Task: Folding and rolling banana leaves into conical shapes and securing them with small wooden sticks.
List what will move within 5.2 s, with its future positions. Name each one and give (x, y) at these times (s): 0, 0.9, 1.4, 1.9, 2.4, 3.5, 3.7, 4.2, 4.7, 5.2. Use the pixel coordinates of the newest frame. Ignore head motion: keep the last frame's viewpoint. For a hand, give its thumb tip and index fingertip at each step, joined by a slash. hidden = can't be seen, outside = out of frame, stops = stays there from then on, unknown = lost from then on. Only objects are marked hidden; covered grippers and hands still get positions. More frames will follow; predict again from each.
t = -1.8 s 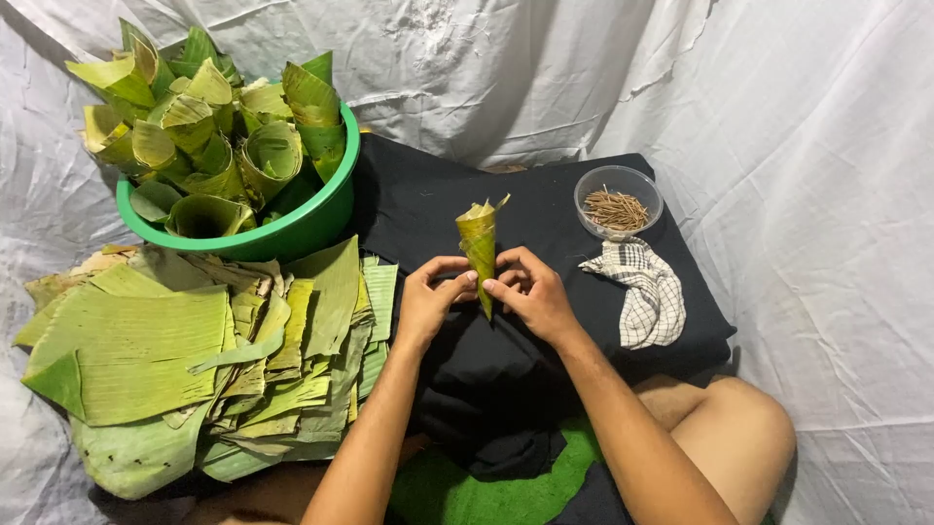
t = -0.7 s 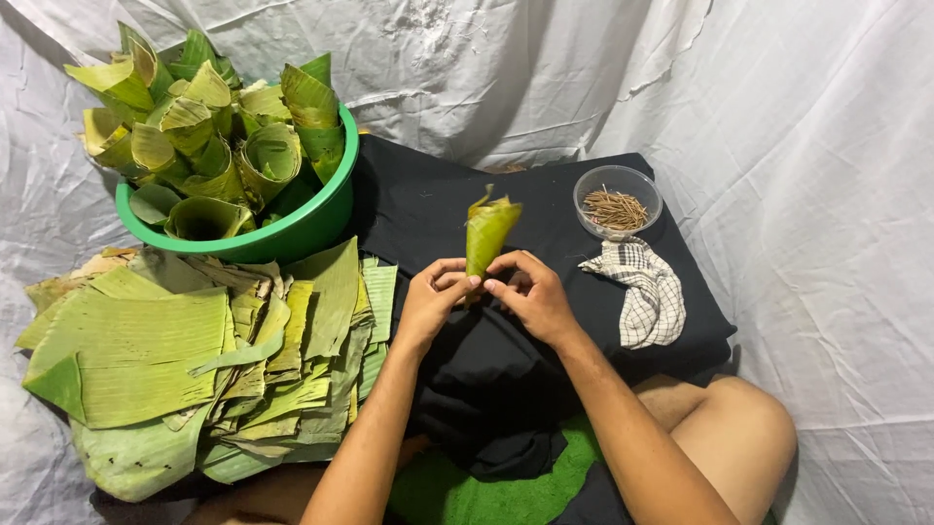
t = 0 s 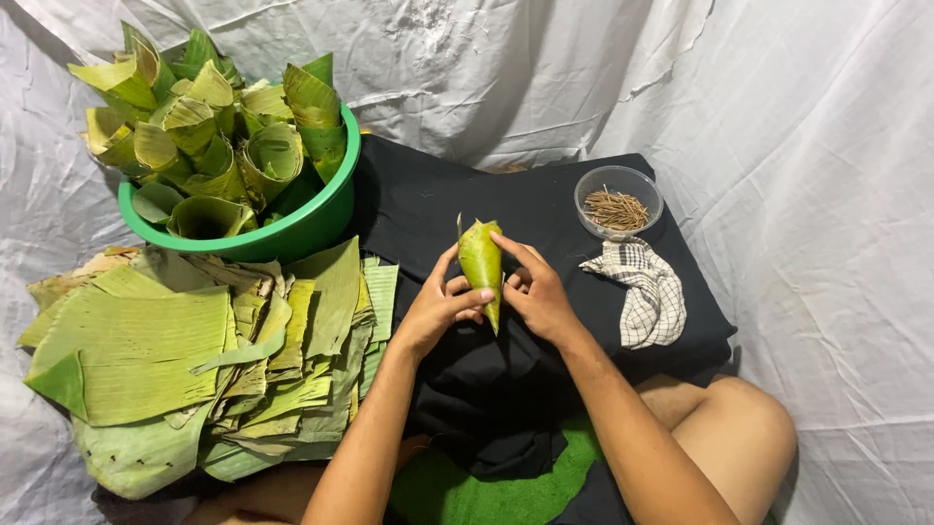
rolled banana leaf cone: (482, 265) (479, 265) (478, 260) (478, 266) (476, 264) (476, 254) stops
left hand: (490, 297)/(463, 244) (457, 258)/(467, 272) (456, 257)/(468, 266) (467, 270)/(461, 254) (471, 272)/(453, 255) (473, 272)/(465, 255) (479, 276)/(470, 255) (484, 281)/(475, 259) stops
right hand: (506, 289)/(494, 236) (492, 276)/(489, 255) (490, 279)/(489, 249) (499, 278)/(502, 232) (500, 274)/(494, 272) (496, 275)/(498, 261) (495, 277)/(493, 261) (501, 273)/(492, 262) (491, 282)/(492, 274) (491, 279)/(494, 269)

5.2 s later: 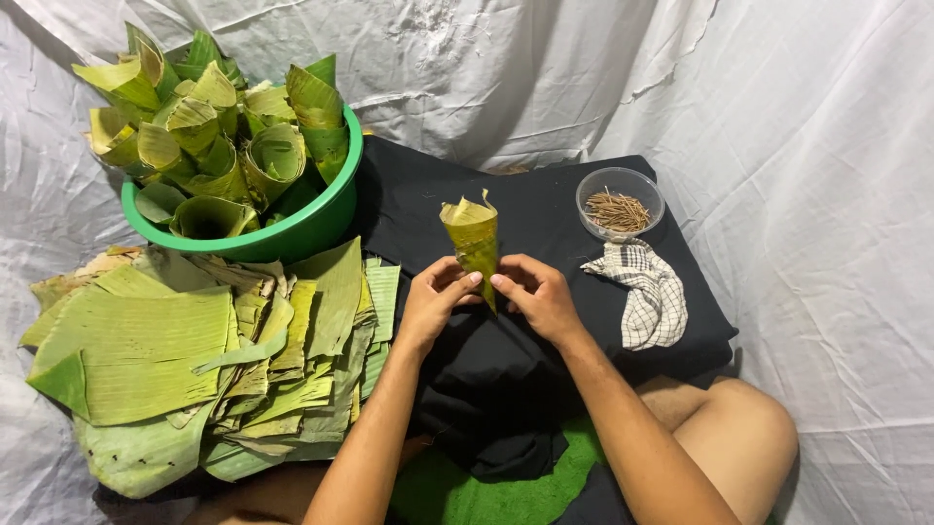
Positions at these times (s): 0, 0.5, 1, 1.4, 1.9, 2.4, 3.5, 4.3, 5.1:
rolled banana leaf cone: (476, 248) (478, 245) (481, 244) (478, 249) (473, 247) (474, 267) (481, 259) (472, 248) (471, 252)
left hand: (481, 277)/(475, 264) (487, 284)/(479, 264) (484, 283)/(477, 266) (483, 278)/(478, 268) (480, 280)/(462, 264) (470, 271)/(438, 239) (479, 285)/(431, 234) (463, 262)/(447, 249) (470, 268)/(466, 254)
right hand: (493, 278)/(496, 269) (490, 283)/(493, 262) (493, 283)/(492, 269) (493, 281)/(494, 274) (490, 290)/(495, 272) (505, 274)/(502, 264) (522, 259)/(521, 249) (511, 273)/(512, 257) (505, 278)/(506, 268)

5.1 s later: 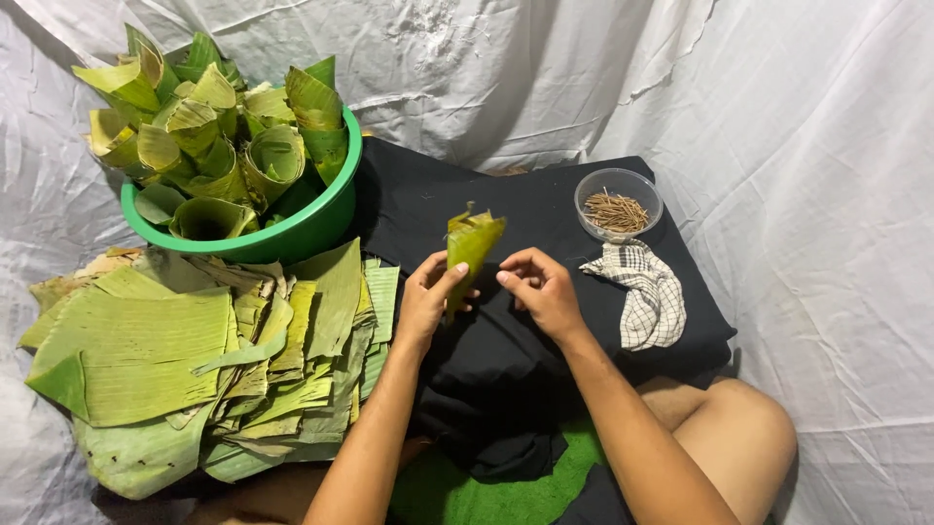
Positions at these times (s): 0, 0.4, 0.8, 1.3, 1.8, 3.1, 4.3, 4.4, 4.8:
rolled banana leaf cone: (468, 251) (483, 256) (481, 256) (484, 257) (486, 267) (491, 273) (485, 251) (487, 250) (473, 247)
left hand: (468, 267)/(464, 253) (479, 281)/(468, 256) (484, 283)/(467, 251) (484, 280)/(462, 253) (491, 289)/(479, 266) (508, 300)/(490, 276) (484, 285)/(468, 267) (482, 282)/(469, 265) (472, 279)/(460, 263)
right hand: (503, 277)/(504, 267) (507, 269)/(510, 261) (516, 261)/(513, 255) (524, 254)/(517, 254) (526, 254)/(520, 251) (520, 251)/(521, 247) (499, 284)/(501, 272) (498, 283)/(501, 272) (488, 280)/(492, 269)

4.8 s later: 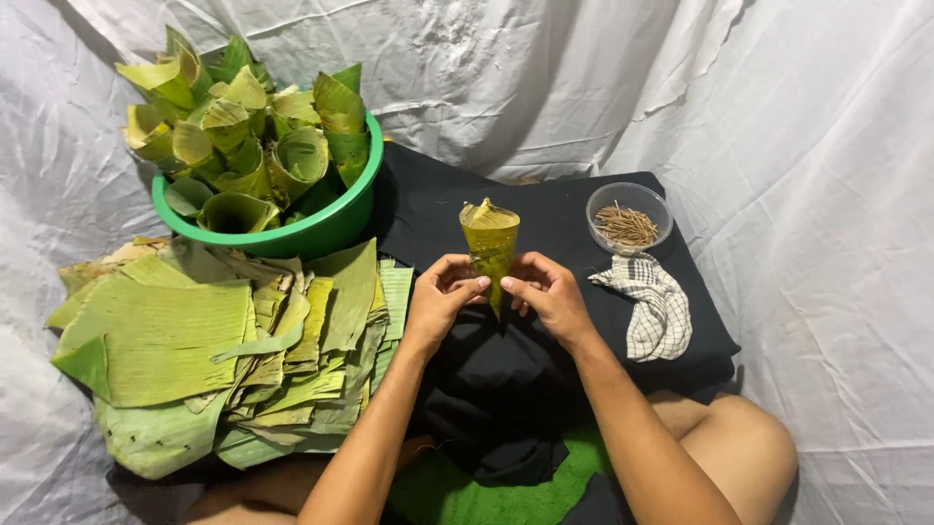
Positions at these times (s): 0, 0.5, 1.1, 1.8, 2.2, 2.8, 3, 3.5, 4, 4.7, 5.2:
rolled banana leaf cone: (492, 249) (390, 245) (231, 251) (15, 20) (101, 46) (133, 116) (129, 106) stops
left hand: (490, 281)/(478, 265) (404, 280)/(388, 261) (281, 281)/(263, 262) (115, 90)/(89, 52) (149, 94)/(148, 83) (156, 120)/(162, 105) (119, 125)/(119, 102) (168, 235)/(136, 243) (147, 227)/(143, 220) (173, 273)/(142, 260) (270, 353)/(242, 320)
right hand: (505, 282)/(509, 272) (421, 277)/(422, 264) (297, 280)/(294, 263) (143, 74)/(120, 32) (190, 99)/(192, 73) (192, 113)/(182, 94) (210, 101)/(198, 77) (395, 117)/(394, 123) (378, 147)/(382, 143) (363, 246)/(355, 234) (341, 322)/(330, 305)

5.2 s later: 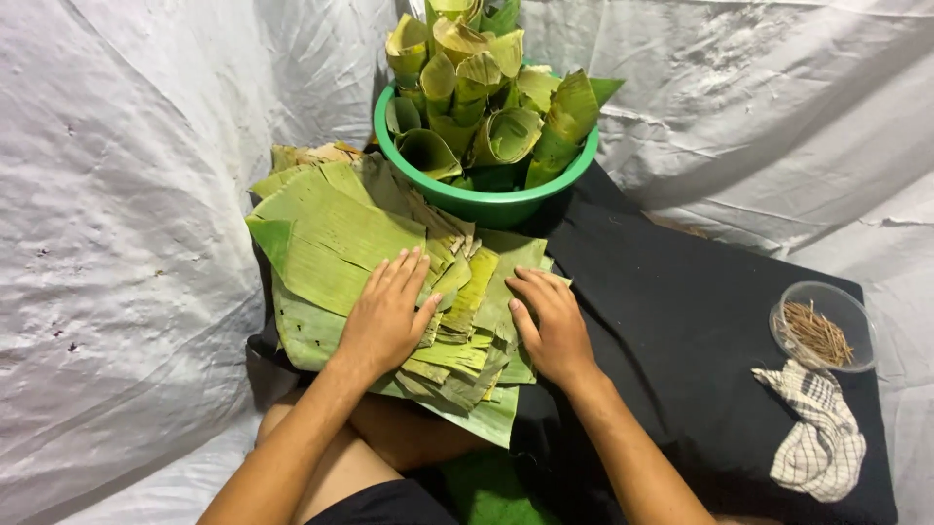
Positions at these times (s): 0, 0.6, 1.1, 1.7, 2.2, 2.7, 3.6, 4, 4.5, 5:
yellow-green banana leaf piece: hidden hidden hidden hidden hidden (484, 294) (502, 279) (550, 272) (531, 266) (429, 284)
bunch of flat green banana leaves: (344, 242) (346, 258) (341, 248) (330, 234) (361, 250) (352, 258) stops
left hand: (441, 299)/(427, 259) (444, 313)/(425, 258) (404, 251)/(401, 241) (395, 248)/(386, 237) (467, 299)/(442, 281) (448, 301)/(442, 277) (438, 308)/(427, 273) (455, 288)/(437, 251) (499, 253)/(502, 229) (393, 282)/(387, 263)
right hand: (512, 301)/(507, 280) (479, 300)/(488, 310) (490, 300)/(496, 313) (496, 295)/(496, 305) (499, 297)/(505, 282) (485, 289)/(487, 291) (526, 283)/(530, 277) (615, 268)/(613, 252) (557, 212)/(552, 173) (486, 297)/(480, 274)

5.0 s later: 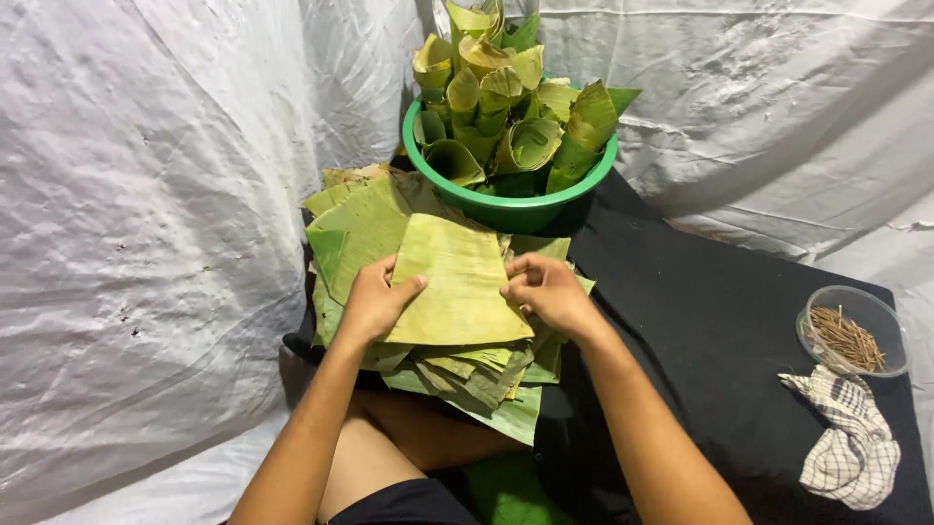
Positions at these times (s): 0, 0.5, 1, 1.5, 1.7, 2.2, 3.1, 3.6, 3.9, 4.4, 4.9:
yellow-green banana leaf piece: (457, 283) (477, 281) (637, 298) (672, 342) (672, 343) (671, 353) (662, 350) (667, 347) (669, 346) (681, 354) (698, 363)
left hand: (423, 281)/(417, 264) (430, 272)/(424, 260) (593, 286)/(592, 276) (624, 332)/(620, 315) (621, 334)/(618, 315) (633, 307)/(636, 279) (622, 347)/(647, 312) (652, 342)/(656, 307) stops
right hand: (511, 295)/(505, 274) (531, 292)/(532, 282) (691, 323)/(696, 315) (723, 370)/(722, 370) (724, 372)/(724, 371) (712, 406)/(706, 413) (682, 349)/(680, 316) (680, 351)/(683, 316) (680, 348)/(688, 315) (689, 355)/(701, 324) (703, 362)/(723, 332)

